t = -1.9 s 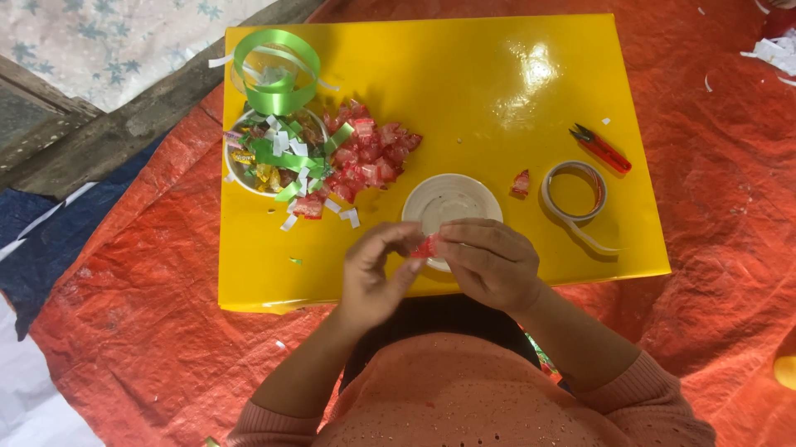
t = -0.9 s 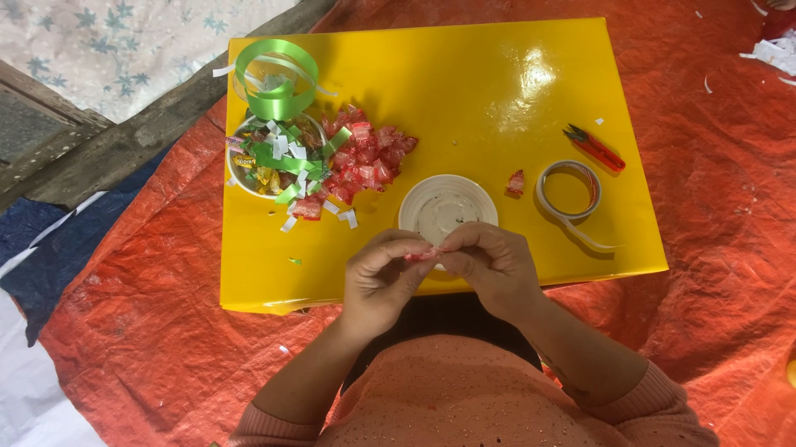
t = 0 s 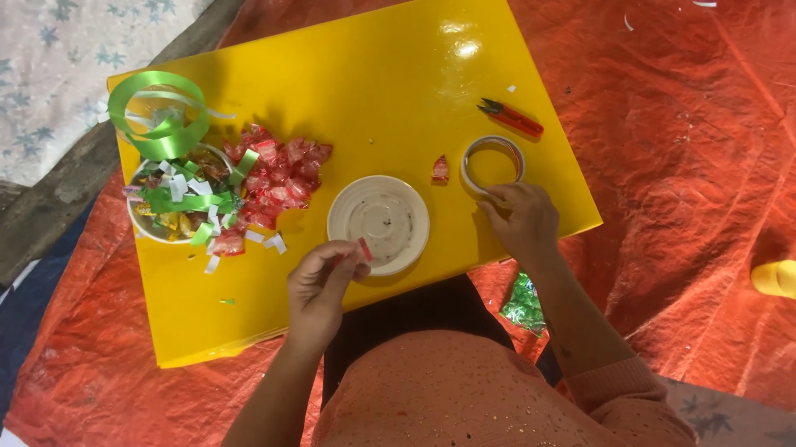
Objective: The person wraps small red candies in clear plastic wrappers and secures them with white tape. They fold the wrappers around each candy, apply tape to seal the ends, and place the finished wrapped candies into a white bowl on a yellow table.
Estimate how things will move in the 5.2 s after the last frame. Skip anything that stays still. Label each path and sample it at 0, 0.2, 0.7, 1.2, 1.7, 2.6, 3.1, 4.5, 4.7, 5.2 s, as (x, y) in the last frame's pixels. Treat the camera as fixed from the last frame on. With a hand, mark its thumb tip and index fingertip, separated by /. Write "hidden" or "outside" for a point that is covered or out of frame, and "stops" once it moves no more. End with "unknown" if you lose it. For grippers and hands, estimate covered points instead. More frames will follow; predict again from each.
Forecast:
red wrapped candy: (363, 251) (357, 243) hidden hidden hidden hidden (287, 245) (342, 299) (344, 296) (331, 276)
red wrapped candy: hidden hidden hidden hidden hidden (231, 157) (290, 251) (377, 267) (380, 264) (396, 247)
left hand: (350, 258)/(355, 248) (347, 248)/(352, 233) (261, 199)/(254, 182) (269, 196)/(256, 176) (267, 194)/(254, 178) (229, 201)/(220, 191) (306, 265)/(285, 226) (381, 301)/(363, 265) (372, 301)/(359, 271) (335, 284)/(346, 259)
right hand: (482, 202)/(488, 193) (474, 201)/(479, 191) (274, 139)/(273, 140) (235, 151)/(221, 152) (233, 127)/(224, 122) (236, 158)/(225, 148) (299, 275)/(297, 272) (382, 264)/(373, 263) (386, 257)/(375, 257) (403, 237)/(401, 232)

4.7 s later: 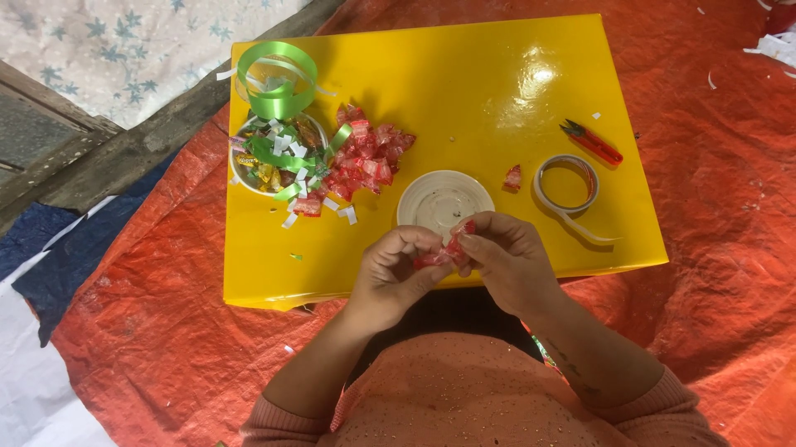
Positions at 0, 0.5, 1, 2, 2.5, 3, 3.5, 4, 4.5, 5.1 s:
red wrapped candy: (429, 260) (413, 243) (454, 233) hidden hidden hidden hidden hidden hidden hidden
red wrapped candy: (459, 243) (473, 233) (472, 229) (468, 190) (453, 197) (447, 196) stops
left hand: (454, 270)/(447, 240) (415, 251)/(431, 231) (461, 243)/(457, 229) (439, 214)/(431, 190) (454, 229)/(444, 191) stops
right hand: (467, 237)/(455, 236) (483, 224)/(482, 219) (475, 230)/(471, 224) (473, 190)/(475, 185) (457, 192)/(456, 193) stops

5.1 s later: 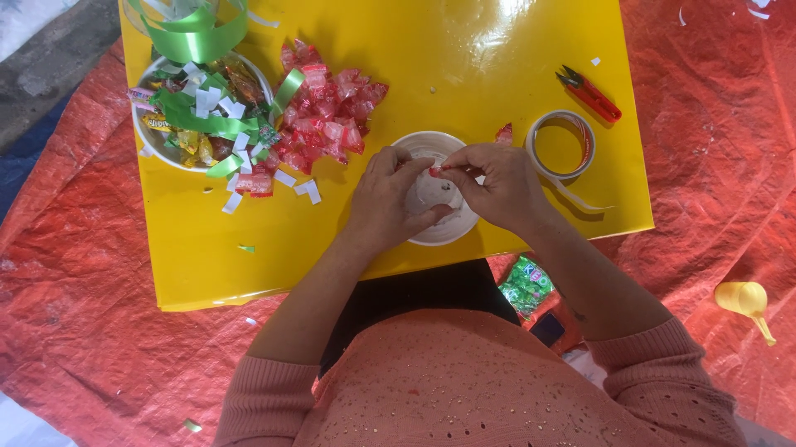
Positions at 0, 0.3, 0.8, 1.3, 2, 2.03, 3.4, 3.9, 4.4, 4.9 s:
left hand: (443, 206)/(432, 165) (444, 204)/(432, 167) (443, 205)/(430, 168) (438, 183)/(437, 165) (432, 176)/(435, 175) stops
right hand: (446, 170)/(442, 166) (448, 170)/(441, 168) (446, 171)/(437, 169) (449, 171)/(439, 167) (448, 157)/(441, 159) (448, 158)/(441, 160) (453, 164)/(441, 157) (445, 165)/(442, 162) (463, 177)/(452, 172) (447, 185)/(447, 166)

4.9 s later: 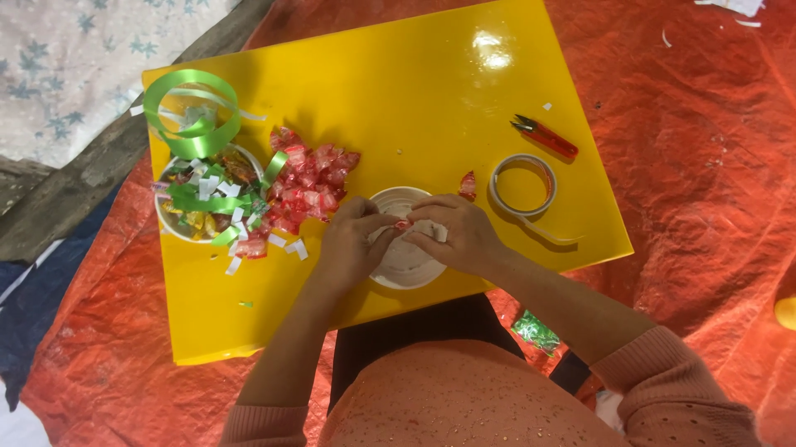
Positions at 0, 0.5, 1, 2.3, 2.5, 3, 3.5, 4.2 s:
red wrapped candy: hidden hidden (362, 236) (390, 266) (405, 276) (435, 258) (425, 265) (435, 229)
left hand: (395, 229)/(396, 221) (366, 234)/(389, 214) (368, 238)/(372, 224) (390, 266)/(382, 253) (406, 277)/(401, 268) (397, 271)/(395, 252) (413, 277)/(413, 273) (396, 234)/(401, 225)
right hand: (409, 235)/(408, 218) (411, 238)/(409, 213) (397, 226)/(395, 222) (392, 288)/(393, 271) (401, 282)/(400, 272) (444, 260)/(437, 249) (417, 279)/(418, 252) (433, 244)/(431, 223)

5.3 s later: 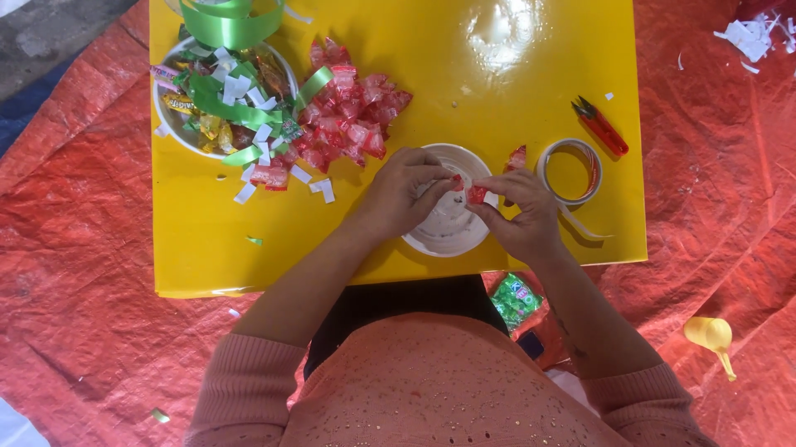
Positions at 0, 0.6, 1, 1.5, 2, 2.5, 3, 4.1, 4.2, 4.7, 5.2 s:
red wrapped candy: (476, 195) (469, 197) (464, 197) stops
left hand: (452, 182)/(454, 178) (454, 182)/(455, 176) (455, 187)/(456, 181) (453, 189)/(454, 182) (466, 203)/(477, 189) (458, 201)/(472, 189) (462, 202)/(474, 191) (454, 203)/(472, 172) (449, 201)/(465, 169) (454, 203)/(471, 170) (446, 190)/(461, 175)

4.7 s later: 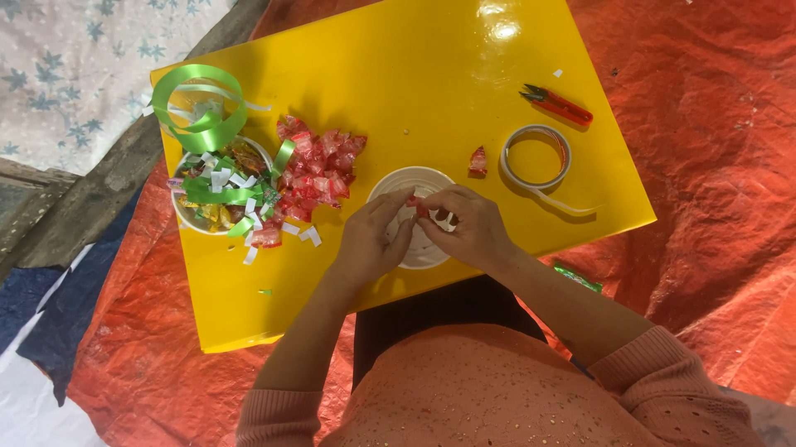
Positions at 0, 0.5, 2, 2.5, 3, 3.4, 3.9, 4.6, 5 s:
red wrapped candy: (266, 237) (266, 237) (266, 237) (266, 237) (266, 237) (266, 237) (259, 243) (350, 302) (394, 324)
left hand: (412, 219)/(416, 187) (409, 209)/(416, 192) (385, 220)/(385, 200) (249, 156)/(254, 150) (267, 225)/(269, 219) (284, 227)/(260, 230) (269, 249)/(256, 250) (343, 304)/(333, 298) (365, 324)/(374, 338)
right hand: (419, 220)/(421, 206) (423, 218)/(418, 201) (425, 228)/(430, 198) (459, 232)/(463, 214) (459, 229)/(462, 210) (459, 239)/(462, 220) (461, 235)/(464, 219) (349, 305)/(343, 294) (404, 328)/(393, 332)

